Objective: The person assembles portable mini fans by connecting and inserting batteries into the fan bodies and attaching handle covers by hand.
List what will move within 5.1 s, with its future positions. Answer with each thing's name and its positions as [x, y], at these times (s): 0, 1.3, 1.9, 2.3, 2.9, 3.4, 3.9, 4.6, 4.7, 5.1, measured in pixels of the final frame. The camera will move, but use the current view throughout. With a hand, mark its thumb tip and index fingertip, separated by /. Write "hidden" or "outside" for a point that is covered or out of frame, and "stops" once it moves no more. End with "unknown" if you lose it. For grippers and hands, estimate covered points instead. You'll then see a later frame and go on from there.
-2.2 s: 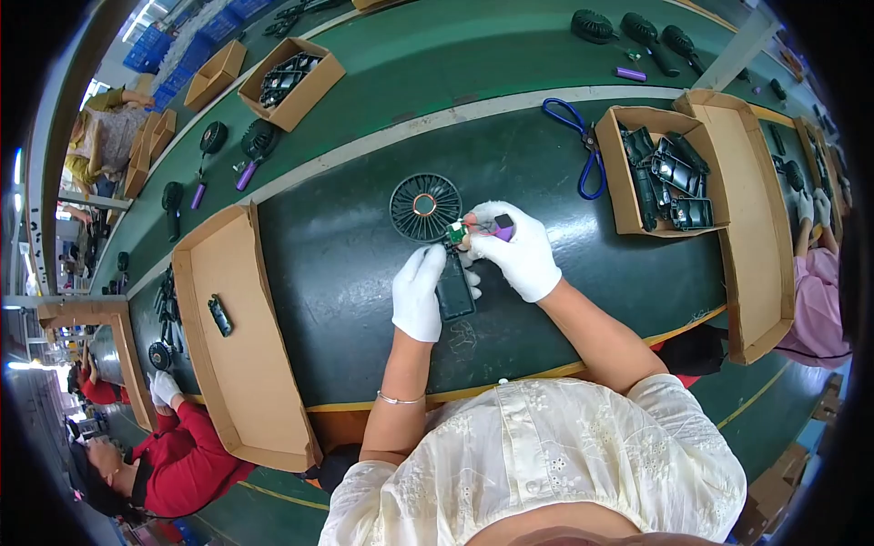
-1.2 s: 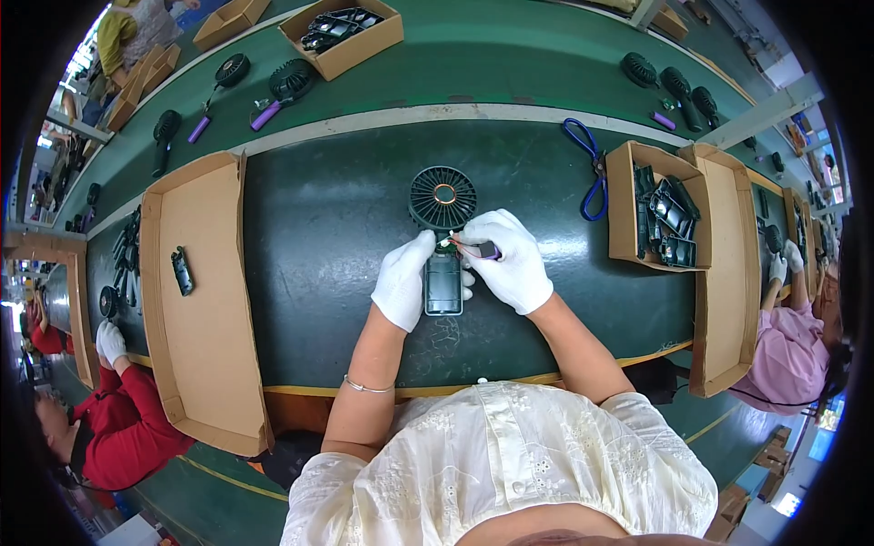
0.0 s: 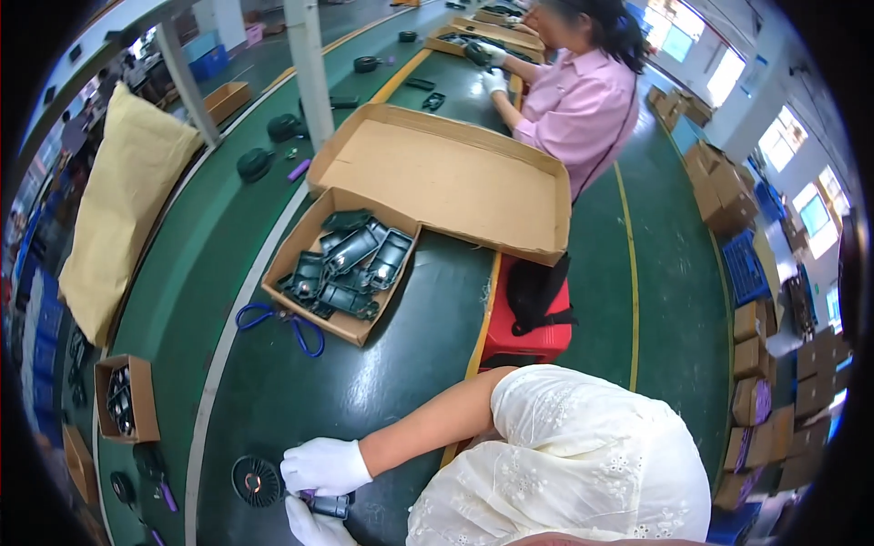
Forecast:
dark green mini fan: [266, 485] [233, 502] [232, 504] [235, 501] [237, 504] [239, 519] [240, 532] [238, 518] [236, 520] outside
dark green handle cover: hidden hidden hidden hidden hidden [347, 239] [317, 443] [292, 490] [293, 488] [305, 487]
left hand: [291, 496]/[297, 479] [276, 493]/[278, 480] [278, 499]/[274, 484] [286, 492]/[274, 476] [298, 499]/[272, 479] [299, 503]/[272, 484] [292, 512]/[271, 496] [312, 493]/[291, 478] [309, 497]/[285, 478] [284, 508]/[272, 491]
right hand: [308, 492]/[305, 489] [332, 500]/[320, 500] [328, 503]/[301, 474] [306, 488]/[313, 478] [306, 473]/[304, 458] [364, 250]/[346, 242] [335, 442]/[302, 434] [317, 493]/[283, 479] [319, 490]/[285, 478] [330, 499]/[293, 493]

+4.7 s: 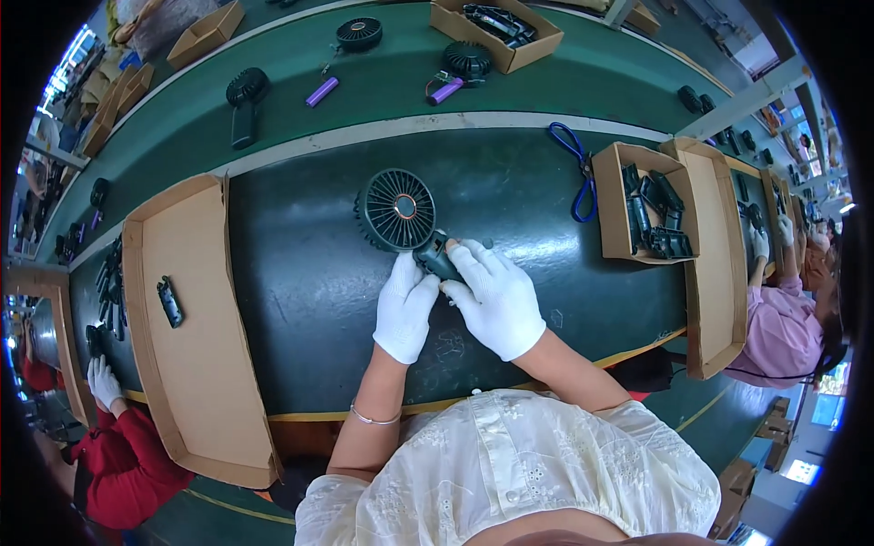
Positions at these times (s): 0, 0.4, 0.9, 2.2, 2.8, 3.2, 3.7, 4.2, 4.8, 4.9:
dark green mini fan: [403, 218] [392, 240] [420, 243] [462, 185] [563, 145] [522, 49] [572, 48] stops
dark green handle cover: [440, 261] [448, 272] [457, 287] [458, 254] hidden hidden hidden hidden hidden hidden
dark green mini fan: [359, 34] [359, 34] [359, 34] [359, 34] [359, 34] [359, 34] [359, 34] [471, 136] [524, 183] [534, 178]
purple battery: [322, 91] [322, 91] [322, 91] [322, 91] [322, 91] [322, 91] [475, 58] [565, 218] [483, 341] [491, 337]
left hand: [432, 281]/[432, 245] [414, 263]/[419, 239] [440, 280]/[441, 250] [462, 212]/[455, 205] [509, 185]/[498, 182] [492, 86]/[471, 99] [450, 82]/[446, 69] [514, 221]/[523, 211] [444, 314]/[446, 305] [364, 286]/[370, 274]
right hand: [452, 288]/[452, 248] [453, 305]/[448, 266] [453, 310]/[445, 298] [453, 287]/[445, 292] [486, 215]/[475, 225] [474, 243]/[462, 242] [467, 256]/[453, 251] [520, 190]/[457, 209] [529, 184]/[484, 187] [538, 178]/[497, 182]

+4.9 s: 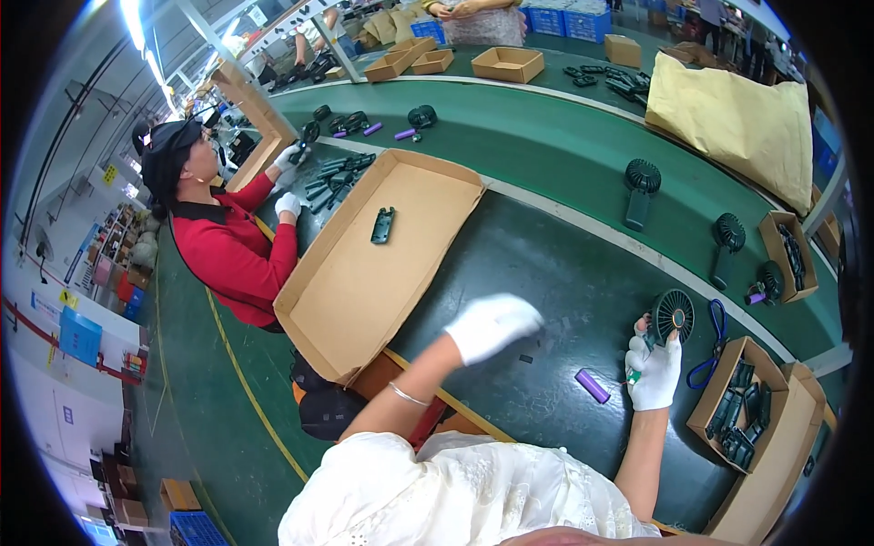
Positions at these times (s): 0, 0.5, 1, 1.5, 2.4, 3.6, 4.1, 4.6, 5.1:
dark green mini fan: [671, 317] [633, 328] [626, 333] [656, 331] [633, 335] [629, 311] [612, 308] [609, 315] [592, 304]
purple battery: [591, 386] [591, 386] [591, 386] [591, 386] [591, 386] [624, 359] [621, 359] [614, 354] [617, 362]
dark green handle shell: [382, 225] [381, 224] [431, 219] [612, 343] [599, 352] hidden [580, 366] [576, 372] [573, 370]
left hand: [526, 321]/[534, 319] [383, 224]/[358, 215] [429, 221]/[433, 211] [617, 354]/[625, 336] [606, 359]/[603, 360] [601, 352]/[599, 341] [587, 348]/[593, 327] [585, 352]/[589, 337] [582, 336]/[579, 339]
right hand: [677, 330]/[650, 317] [621, 349]/[620, 340] [618, 349]/[628, 329] [642, 352]/[643, 332] [625, 354]/[624, 341] [619, 357]/[610, 337] [611, 363]/[613, 337] [614, 361]/[608, 345] [601, 364]/[599, 341]

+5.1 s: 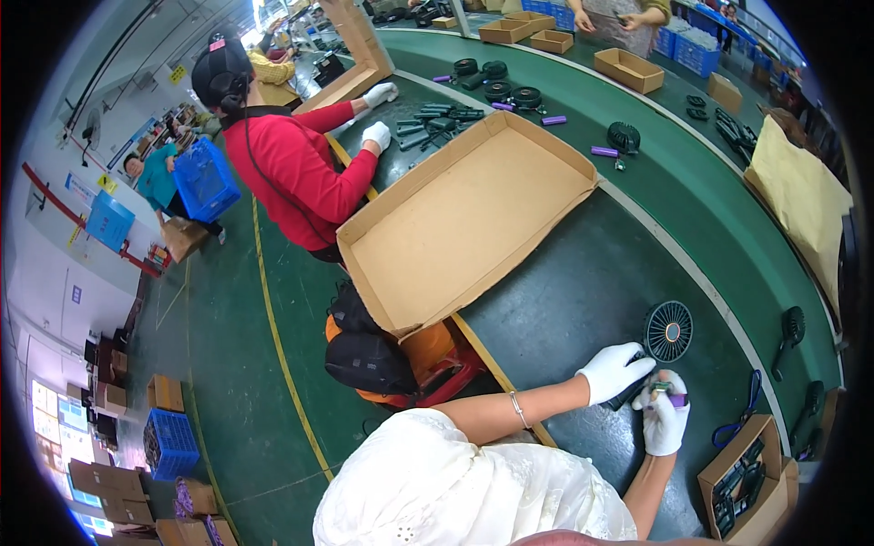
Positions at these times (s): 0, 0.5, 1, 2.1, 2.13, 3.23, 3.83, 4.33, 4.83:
purple battery: [677, 399] [664, 402] [671, 406] [657, 398] [655, 397] [663, 379] [639, 387] [634, 378] [631, 382]
right hand: [657, 395]/[660, 371] [650, 394]/[654, 374] [664, 392]/[670, 375] [651, 384]/[656, 374] [650, 385]/[654, 374] [658, 393]/[664, 372] [617, 405]/[627, 392] [608, 396]/[659, 369] [624, 396]/[632, 395]

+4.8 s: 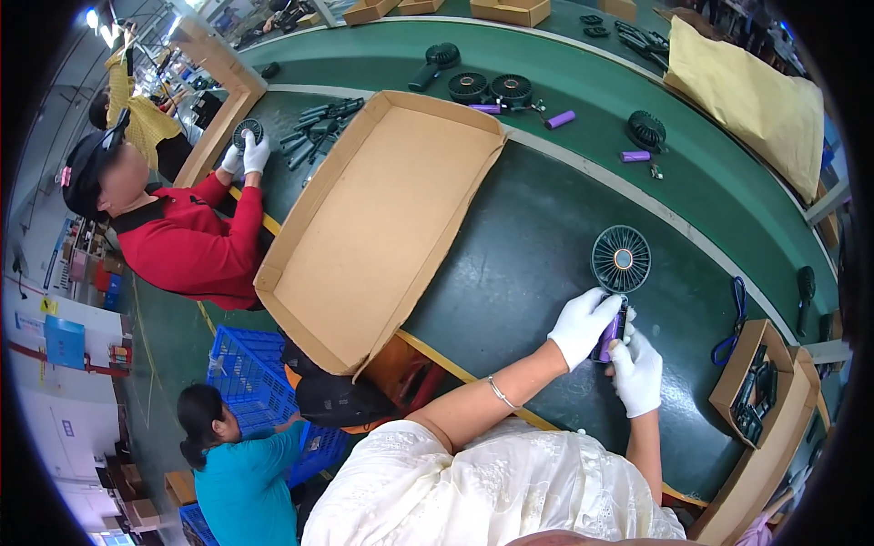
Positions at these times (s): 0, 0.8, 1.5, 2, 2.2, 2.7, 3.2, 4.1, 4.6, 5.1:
dark green mini fan: [620, 268] [625, 275] [633, 279] [631, 265] [626, 267] [607, 253] [616, 259] [612, 278] [612, 262] [593, 270]
purple battery: [610, 334] [610, 344] [623, 350] [625, 339] [624, 336] [613, 323] hidden hidden hidden hidden
dark green handle cover: hidden hidden hidden [784, 330] [675, 350] [648, 332] [623, 321] [620, 335] [617, 324] [610, 325]
left hand: [619, 302]/[626, 305] [611, 321]/[624, 305] [629, 327]/[636, 322] [632, 314]/[637, 310] [624, 315]/[633, 306] [610, 303]/[620, 289] [608, 316]/[622, 292] [618, 325]/[629, 312] [621, 304]/[621, 301] [611, 307]/[621, 296]
right hand: [608, 348]/[615, 342] [661, 344]/[663, 340] [767, 357]/[768, 342] [778, 356]/[788, 340] [687, 369]/[698, 336] [648, 361]/[666, 328] [618, 350]/[634, 314] [603, 349]/[623, 309] [613, 338]/[631, 304] [605, 350]/[613, 322]

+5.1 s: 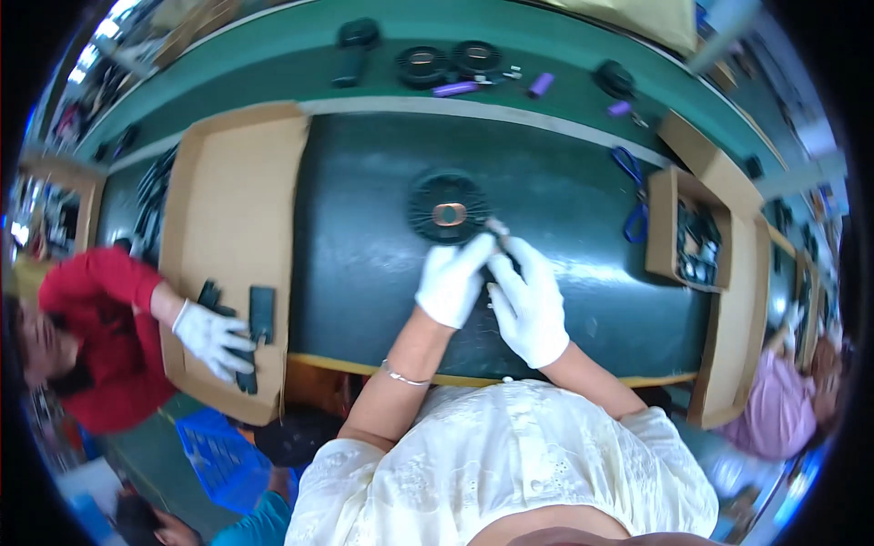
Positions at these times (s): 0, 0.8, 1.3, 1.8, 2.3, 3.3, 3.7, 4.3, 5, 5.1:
dark green mini fan: [451, 213] [484, 204] [421, 142] [515, 36] stops
dark green handle cover: [497, 259] [505, 260] [427, 210] hidden hidden hidden hidden hidden hidden hidden
small empty cardboard box: [710, 164] [710, 164] [710, 164] [710, 164] [701, 93] outside stops
dark green fan head with battery: [422, 64] [422, 64] [422, 64] [422, 64] [422, 64] [492, 153] [496, 283] [540, 240] [476, 240] [502, 231]
dark green handle shell: [261, 314] [261, 314] [261, 314] [261, 314] [261, 314] [261, 314] [261, 314] [265, 294] hidden hidden
left hand: [490, 241]/[497, 225] [497, 249]/[504, 226] [420, 164]/[423, 166] [645, 120]/[654, 88] [681, 109]/[677, 90] [519, 188]/[514, 101] [490, 308]/[498, 238] [264, 310]/[258, 301] [478, 212]/[494, 205] [495, 217]/[503, 205]
right hand: [504, 286]/[499, 256] [495, 284]/[489, 291] [510, 256]/[480, 269] [496, 262]/[466, 269] [495, 264]/[463, 269] [519, 255]/[494, 249] [488, 292]/[489, 232] [550, 266]/[538, 231] [534, 280]/[520, 255] [555, 266]/[544, 243]

